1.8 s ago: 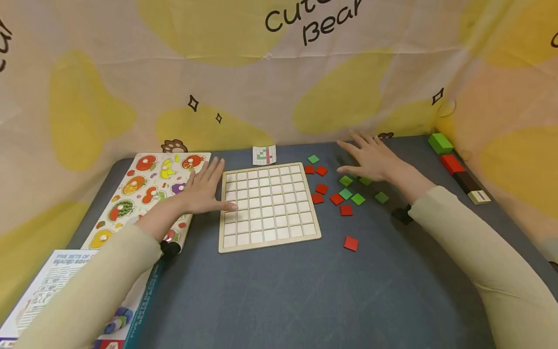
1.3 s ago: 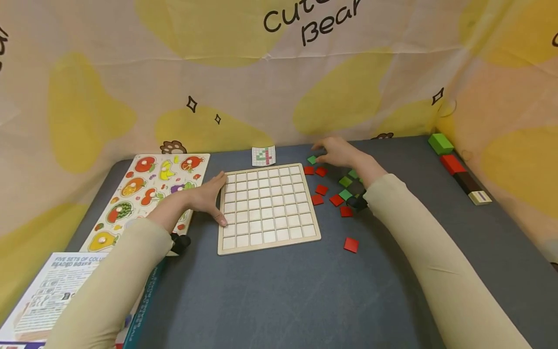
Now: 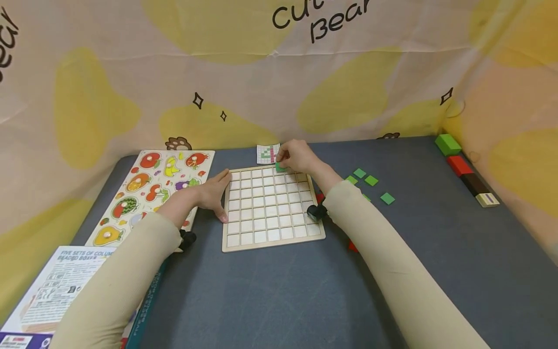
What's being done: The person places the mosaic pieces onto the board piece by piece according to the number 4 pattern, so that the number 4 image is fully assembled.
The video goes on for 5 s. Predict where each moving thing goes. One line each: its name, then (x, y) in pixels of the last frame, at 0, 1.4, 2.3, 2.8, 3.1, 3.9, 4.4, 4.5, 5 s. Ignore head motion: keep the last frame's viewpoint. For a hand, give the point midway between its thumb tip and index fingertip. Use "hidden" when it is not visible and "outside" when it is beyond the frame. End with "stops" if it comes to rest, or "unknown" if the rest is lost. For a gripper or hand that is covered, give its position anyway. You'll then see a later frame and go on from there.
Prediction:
green square mosaic tile: (359, 174) (360, 174) (298, 167) (268, 181) stops
light green square mosaic tile: (351, 180) (351, 180) (351, 180) (351, 180) (351, 180) (351, 180) (351, 180) (351, 178) (297, 168)
right hand: (276, 165) (357, 175) (295, 164) (264, 178) (268, 176) (358, 175) (350, 180) (349, 177) (292, 165)

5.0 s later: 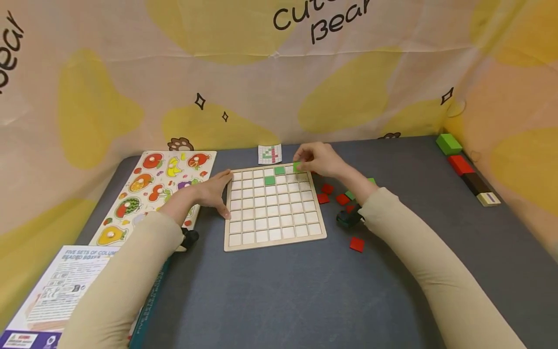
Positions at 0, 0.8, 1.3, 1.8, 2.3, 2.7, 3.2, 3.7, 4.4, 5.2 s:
light green square mosaic tile: (298, 168) (259, 191) stops
light green square mosaic tile: (371, 180) (371, 180) (371, 180) (371, 180) (369, 182) (351, 171) (269, 182) (248, 202) stops
right hand: (293, 165) (255, 189) (288, 173) (358, 175) (367, 182) (348, 171) (267, 179) (244, 199) (276, 186) (348, 194)

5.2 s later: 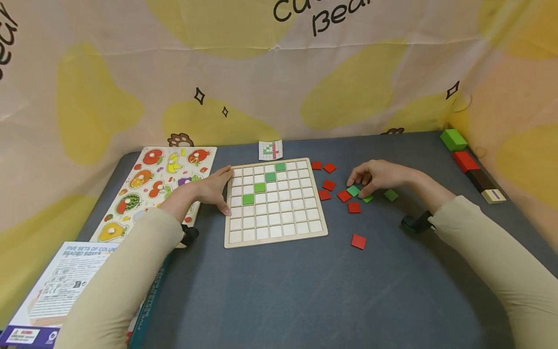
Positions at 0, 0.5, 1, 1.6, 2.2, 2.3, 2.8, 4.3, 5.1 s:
green square mosaic tile: (353, 190) (354, 191) (335, 178) (252, 205) (248, 211) stops
light green square mosaic tile: (367, 198) (367, 198) (367, 198) (367, 198) (367, 198) (367, 198) (367, 198) (269, 201) (261, 208)
right hand: (350, 191) (350, 193) (330, 179) (249, 201) (246, 209) (248, 208) (315, 188) (266, 197) (275, 191)

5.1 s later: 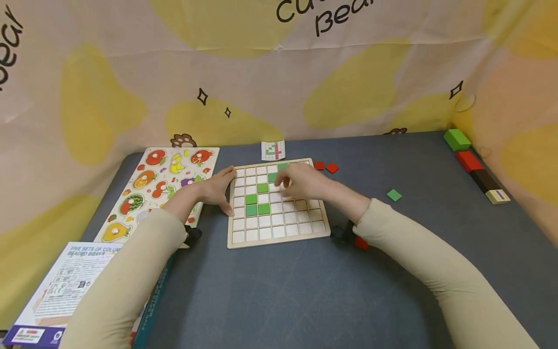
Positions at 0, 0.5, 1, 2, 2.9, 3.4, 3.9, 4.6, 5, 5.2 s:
green square mosaic tile: (394, 195) (394, 195) (396, 195) (277, 199) (276, 207) stops
red square mosaic tile: (319, 166) (319, 166) (319, 166) (319, 166) (318, 166) (318, 166) (305, 160) (284, 176) stops
right hand: (278, 191) (379, 189) (394, 196) (275, 197) (296, 173) (316, 166) (303, 158) (280, 173) (286, 170) (302, 165)

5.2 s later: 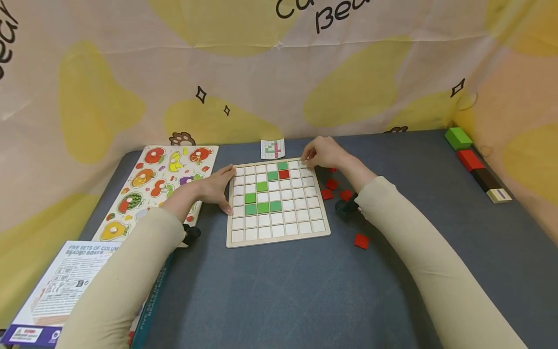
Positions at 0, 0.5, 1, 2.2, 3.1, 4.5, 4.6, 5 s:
red square mosaic tile: (332, 170) (332, 167) (324, 162) (284, 184) stops
red square mosaic tile: (331, 184) (331, 184) (331, 184) hidden (332, 183) (286, 194) stops
right hand: (301, 164) (330, 167) (321, 162) (283, 182) (329, 184) (288, 191) (294, 188) (322, 189)

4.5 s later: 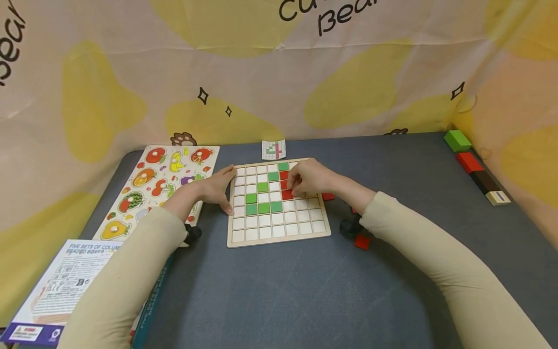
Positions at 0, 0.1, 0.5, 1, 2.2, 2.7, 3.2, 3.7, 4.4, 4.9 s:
red square mosaic tile: (328, 196) (328, 196) (328, 196) (328, 189) (289, 205) stops
red square mosaic tile: (347, 197) (347, 197) (347, 197) (347, 197) (347, 197) (347, 197) (348, 196) (332, 191) (290, 217) (290, 217)
right hand: (289, 191) (295, 189) (322, 190) (326, 190) (285, 203) (308, 198) (346, 196) (330, 190) (289, 213) (299, 210)

